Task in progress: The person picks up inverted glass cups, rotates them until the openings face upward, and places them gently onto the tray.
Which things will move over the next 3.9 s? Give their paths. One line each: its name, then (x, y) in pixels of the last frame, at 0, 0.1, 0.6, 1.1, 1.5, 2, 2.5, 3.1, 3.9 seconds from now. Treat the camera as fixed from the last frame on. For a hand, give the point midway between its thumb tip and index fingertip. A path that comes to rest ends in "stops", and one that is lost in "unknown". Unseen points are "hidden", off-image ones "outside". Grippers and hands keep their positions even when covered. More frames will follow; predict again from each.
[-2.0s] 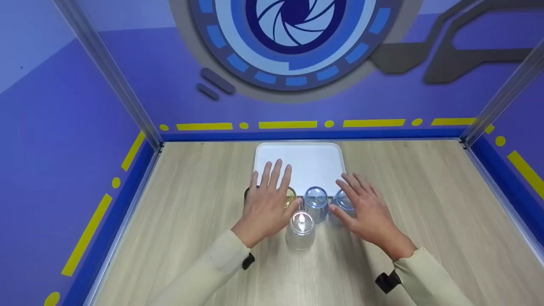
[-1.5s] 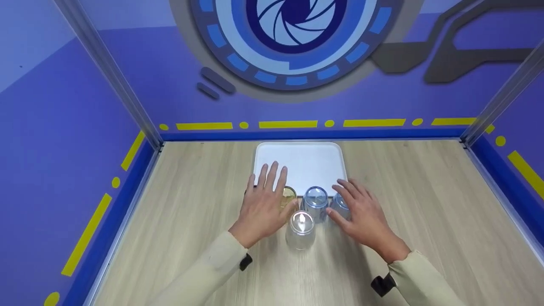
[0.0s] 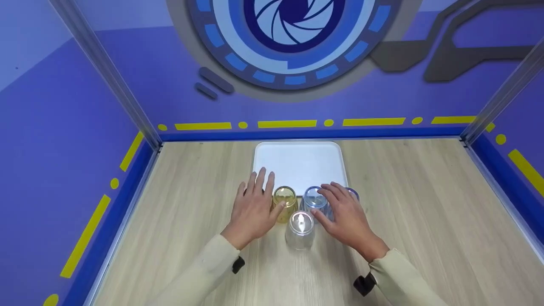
left hand: (282, 190) (281, 190) (278, 193) (276, 194) (275, 195) stops
right hand: (317, 204) (317, 203) (316, 203) (314, 204) (314, 205) (313, 205) (311, 207) (309, 209) (308, 211)

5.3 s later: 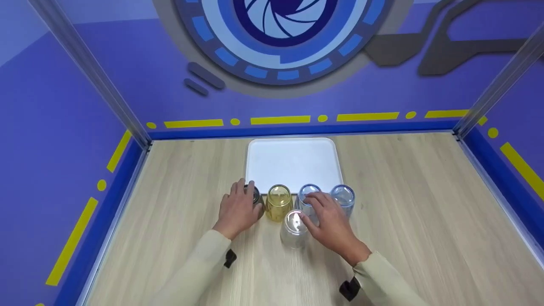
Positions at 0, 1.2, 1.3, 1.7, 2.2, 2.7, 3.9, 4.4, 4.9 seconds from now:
left hand: (260, 196) (259, 194) (259, 194) (259, 194) (258, 194) (257, 195) (253, 196) (251, 194) (247, 192)

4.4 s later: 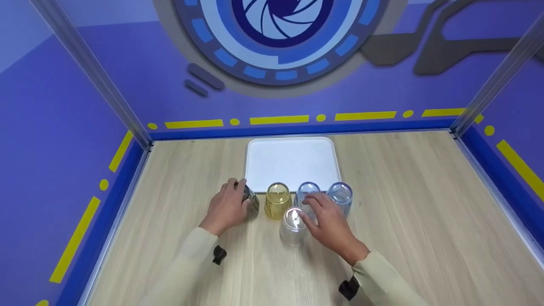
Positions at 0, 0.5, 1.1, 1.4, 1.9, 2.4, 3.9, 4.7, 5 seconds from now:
left hand: (251, 192) (246, 190) (242, 190) (240, 190) (238, 190) (237, 190) (239, 185) (245, 185) (248, 186)

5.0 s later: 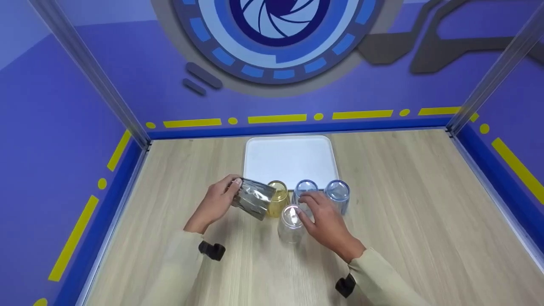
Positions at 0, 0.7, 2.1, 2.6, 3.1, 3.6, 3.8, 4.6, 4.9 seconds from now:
smoky gray glass cup: (254, 197) (265, 203) (278, 212) (279, 212) (284, 207) (287, 203) (289, 201) (290, 198) (293, 198)
left hand: (246, 183) (260, 188) (272, 196) (274, 194) (276, 189) (277, 187) (277, 185) (284, 196) (287, 199)
right hand: (300, 209) (301, 209) (301, 211) (304, 210) (308, 208) (310, 208) (311, 208) (314, 207) (318, 206)

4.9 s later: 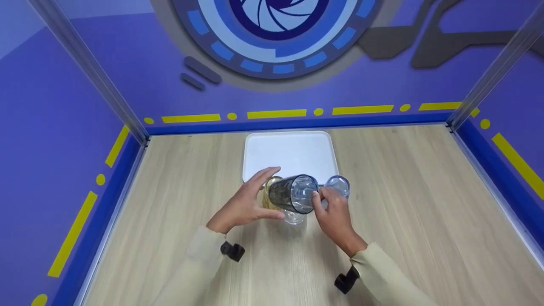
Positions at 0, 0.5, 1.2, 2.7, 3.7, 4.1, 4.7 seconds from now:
smoky gray glass cup: (293, 194) (295, 195) (294, 196) (291, 198) (288, 197) (285, 192) (280, 187)
left hand: (287, 194) (292, 196) (296, 198) (301, 201) (298, 198) (295, 194) (291, 189)

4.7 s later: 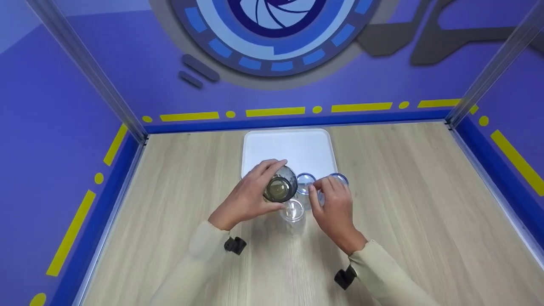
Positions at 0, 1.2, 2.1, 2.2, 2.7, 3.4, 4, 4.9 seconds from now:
smoky gray glass cup: (279, 184) (267, 174) (257, 166) (256, 165) (253, 165) stops
left hand: (289, 187) (276, 176) (266, 168) (265, 167) (262, 166) unknown
right hand: (314, 190) (316, 195) (311, 201) (310, 201) (310, 203) (306, 207) (305, 208) (296, 210)

